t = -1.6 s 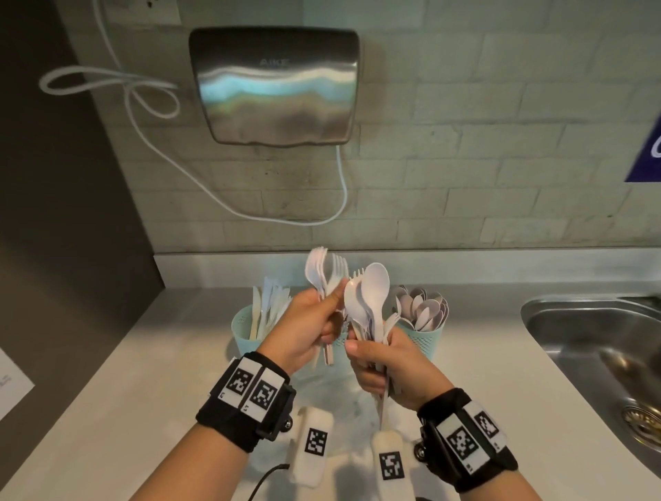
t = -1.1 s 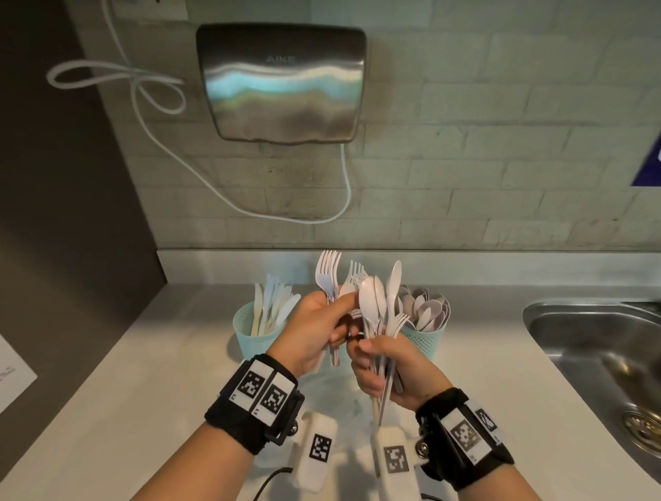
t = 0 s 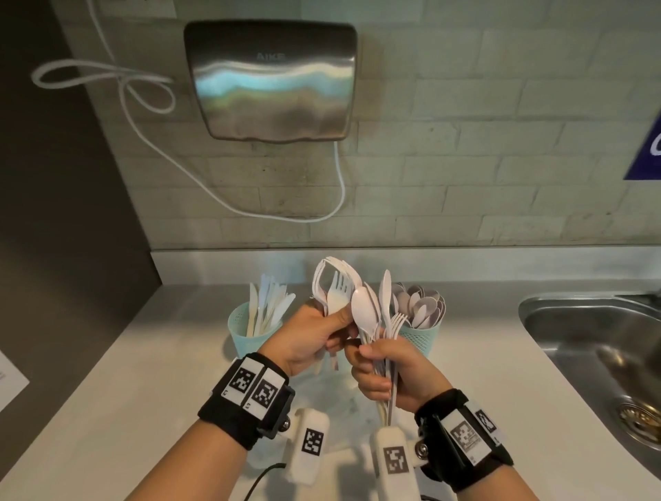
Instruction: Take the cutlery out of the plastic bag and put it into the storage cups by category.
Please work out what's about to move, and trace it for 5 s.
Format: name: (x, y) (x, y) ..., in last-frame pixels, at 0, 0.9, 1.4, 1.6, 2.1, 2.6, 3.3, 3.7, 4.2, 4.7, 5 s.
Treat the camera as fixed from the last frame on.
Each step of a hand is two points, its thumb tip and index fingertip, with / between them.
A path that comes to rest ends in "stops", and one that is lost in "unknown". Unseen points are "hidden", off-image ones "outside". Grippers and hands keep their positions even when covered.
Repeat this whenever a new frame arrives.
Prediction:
bunch of white plastic forks: (333, 292) (316, 279) (292, 261) (313, 276) (339, 283) (332, 284) (325, 249) (335, 255) (345, 267) (334, 264) (336, 277)
bunch of white plastic spoons: (374, 329) (359, 331) (375, 316) (379, 306) (379, 306) (377, 303) (409, 303) (415, 305) (405, 311) (379, 300) (372, 303)
left hand: (356, 305)/(363, 319) (338, 277)/(348, 283) (305, 247)/(320, 257) (339, 272)/(340, 294) (367, 291)/(365, 285) (366, 293)/(367, 294) (351, 243)/(347, 249) (357, 255)/(353, 256) (362, 267)/(365, 276) (349, 263)/(352, 273) (354, 280)/(345, 270)
right hand: (356, 343)/(352, 352) (348, 337)/(328, 336) (354, 328)/(342, 318) (341, 334)/(355, 323) (351, 328)/(359, 302) (349, 322)/(355, 302) (377, 314)/(382, 313) (384, 317)/(387, 316) (375, 325)/(379, 325) (354, 329)/(364, 317) (345, 332)/(359, 320)

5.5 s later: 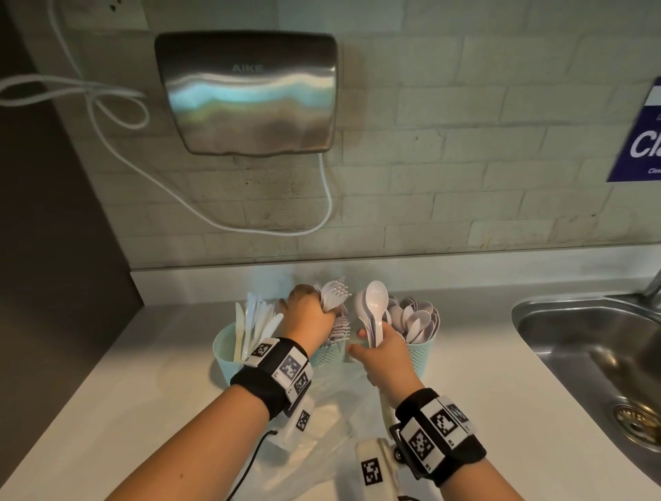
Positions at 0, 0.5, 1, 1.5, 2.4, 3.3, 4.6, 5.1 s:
bunch of white plastic forks: (333, 302) (325, 302) (329, 303) (338, 324) hidden hidden hidden hidden
bunch of white plastic spoons: (374, 316) (372, 316) (373, 312) (377, 311) (379, 313) (352, 308) (294, 288) (170, 296)
cream plastic knife: hidden hidden hidden hidden (368, 383) (369, 401) (355, 353) (230, 297)
left hand: (339, 304)/(326, 302) (338, 296)/(337, 307) (340, 289)/(331, 289) (346, 291)/(350, 290) (365, 286)/(355, 307) (334, 280)/(345, 290) (303, 282)/(306, 287) (182, 277)/(198, 291)
right hand: (347, 345)/(358, 333) (344, 344)/(356, 332) (346, 340)/(357, 331) (348, 340)/(358, 328) (356, 327)/(348, 319) (343, 326)/(327, 338) (345, 319)/(327, 313) (231, 281)/(215, 280)

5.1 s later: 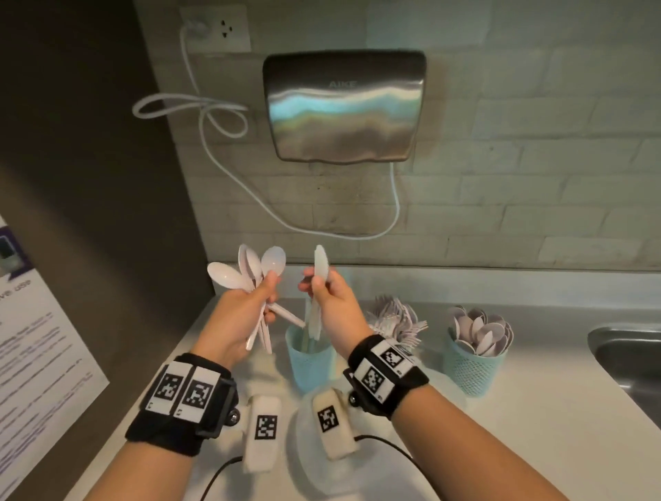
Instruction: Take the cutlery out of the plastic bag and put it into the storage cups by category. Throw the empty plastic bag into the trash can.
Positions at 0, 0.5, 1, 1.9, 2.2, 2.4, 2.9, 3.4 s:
bunch of white plastic spoons: (253, 287) (257, 279) (399, 259) (482, 321) (479, 335) stops
cream plastic knife: (317, 291) (295, 326) stops
left hand: (272, 270)/(283, 284) (277, 270)/(278, 283) (439, 244)/(418, 265) (490, 315)/(459, 298) (512, 303)/(457, 265) (505, 291)/(494, 261) (511, 299)/(494, 285) (351, 480)/(328, 375)
right hand: (312, 278)/(301, 275) (309, 317)/(313, 282) (496, 308)/(490, 270) (463, 356)/(487, 306) (465, 362)/(482, 317) (464, 362)/(482, 312) (465, 366)/(508, 310) (407, 451)/(413, 357)

